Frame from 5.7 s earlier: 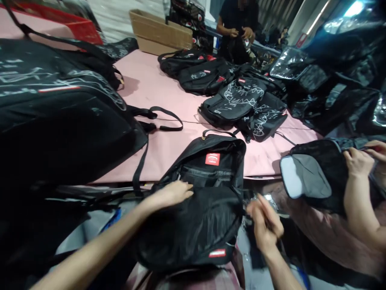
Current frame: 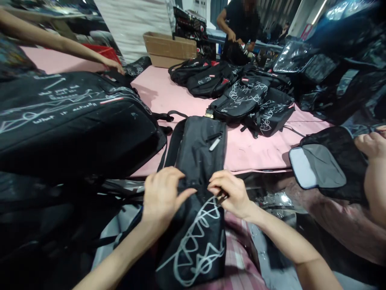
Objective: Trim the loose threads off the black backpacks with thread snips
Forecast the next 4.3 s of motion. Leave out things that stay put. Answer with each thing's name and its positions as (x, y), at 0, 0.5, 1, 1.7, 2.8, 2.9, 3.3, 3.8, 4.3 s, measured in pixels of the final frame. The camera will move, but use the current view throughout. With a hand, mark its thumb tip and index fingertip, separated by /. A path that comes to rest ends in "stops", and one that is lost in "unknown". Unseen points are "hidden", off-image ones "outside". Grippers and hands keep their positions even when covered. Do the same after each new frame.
black backpack with white scribble print: (196, 200) (209, 193) (221, 187) (218, 194) (219, 196) (220, 197) (221, 196) (221, 195) (221, 192)
small black thread snips: (221, 196) (228, 194) (234, 193) (228, 191) (232, 209) (233, 208) (232, 222) (227, 228) (227, 234)

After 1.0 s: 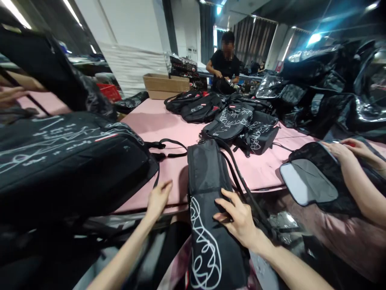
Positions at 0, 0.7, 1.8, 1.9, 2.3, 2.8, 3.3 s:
black backpack with white scribble print: (212, 213) (210, 221) (211, 224) (212, 225) (214, 224) (213, 223) (213, 219)
small black thread snips: (226, 219) (220, 217) (224, 238) (226, 237) (226, 254) (220, 263) (221, 271)
left hand: (176, 179)/(176, 178) (213, 201)/(226, 180) (216, 211)/(233, 187) (217, 211)/(234, 188) (220, 215)/(236, 190) (219, 220)/(236, 191) (218, 218)/(231, 194)
right hand: (218, 214)/(215, 199) (217, 221)/(213, 209) (214, 237)/(226, 246) (214, 238)/(227, 246) (219, 248)/(224, 251) (216, 249)/(223, 251) (220, 254)/(217, 250)

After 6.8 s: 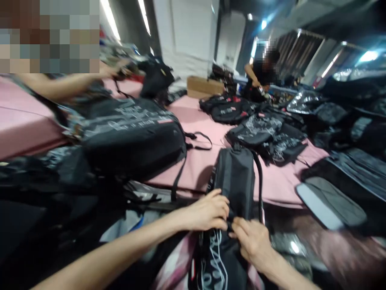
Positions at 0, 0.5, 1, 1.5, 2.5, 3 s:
black backpack with white scribble print: (229, 213) (232, 223) (238, 225) (238, 220) (233, 204) (233, 204)
small black thread snips: hidden (247, 256) (252, 273) (250, 278) outside (260, 286)
left hand: (227, 231)/(227, 226) (234, 233)/(239, 228) (241, 229)/(240, 236) (243, 226)/(240, 235) (225, 272)/(236, 273) (223, 260)/(235, 260)
right hand: (236, 234)/(231, 231) (244, 244)/(240, 240) (248, 253)/(246, 246) (249, 257)/(243, 247) (252, 274)/(241, 265) (253, 269)/(246, 257)

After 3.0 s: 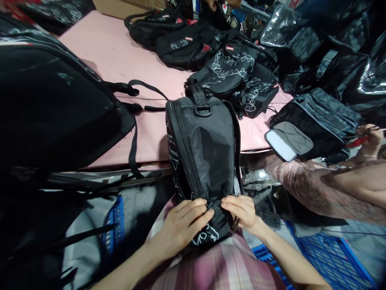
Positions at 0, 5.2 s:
black backpack with white scribble print: (204, 165) (137, 188)
small black thread snips: (236, 223) (228, 127)
left hand: (199, 219)/(212, 214) (130, 205)/(142, 193)
right hand: (229, 213)/(222, 207) (213, 153)/(214, 153)

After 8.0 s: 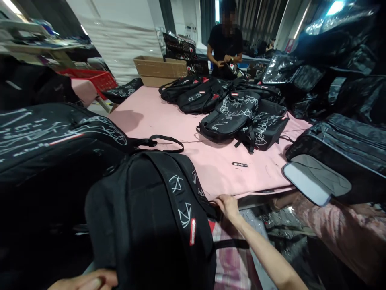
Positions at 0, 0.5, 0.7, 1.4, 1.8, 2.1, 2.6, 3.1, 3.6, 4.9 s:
black backpack with white scribble print: hidden (153, 226) (153, 237) outside (171, 183) (186, 178) (188, 186) (205, 198) (193, 189) (194, 212)
small black thread snips: (239, 164) (242, 163) (245, 167) (265, 194) (271, 188) (307, 165) (231, 137) (297, 91) (279, 116) (288, 67)
right hand: (219, 198)/(217, 199) (232, 163)/(236, 166) (235, 169)/(238, 169) (255, 198)/(256, 195) (264, 194)/(263, 190) (298, 165)/(288, 169) (207, 143)/(226, 130) (292, 91)/(283, 100) (279, 115)/(274, 128) (248, 76)/(242, 98)

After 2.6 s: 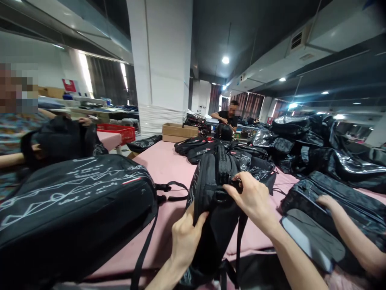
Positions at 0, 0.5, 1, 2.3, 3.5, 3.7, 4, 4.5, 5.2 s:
black backpack with white scribble print: (214, 209) (222, 219) (219, 208) (222, 216) (217, 213) (215, 212) (214, 214) (215, 207) (218, 218)
small black thread snips: (236, 183) (262, 163) (257, 174) (254, 160) (283, 172) (261, 186) (258, 185) (254, 181) (288, 197)
left hand: (204, 213)/(203, 204) (197, 228)/(197, 232) (235, 199)/(236, 179) (241, 217)/(237, 178) (231, 173)/(213, 181) (234, 167)/(220, 177) (202, 165)/(203, 172) (211, 186)/(208, 193) (200, 183)/(217, 192)
right hand: (227, 185)/(234, 179) (259, 164)/(257, 167) (255, 174)/(255, 179) (242, 163)/(240, 167) (261, 169)/(259, 178) (245, 193)/(255, 203) (245, 186)/(250, 193) (242, 184)/(252, 191) (264, 196)/(264, 202)

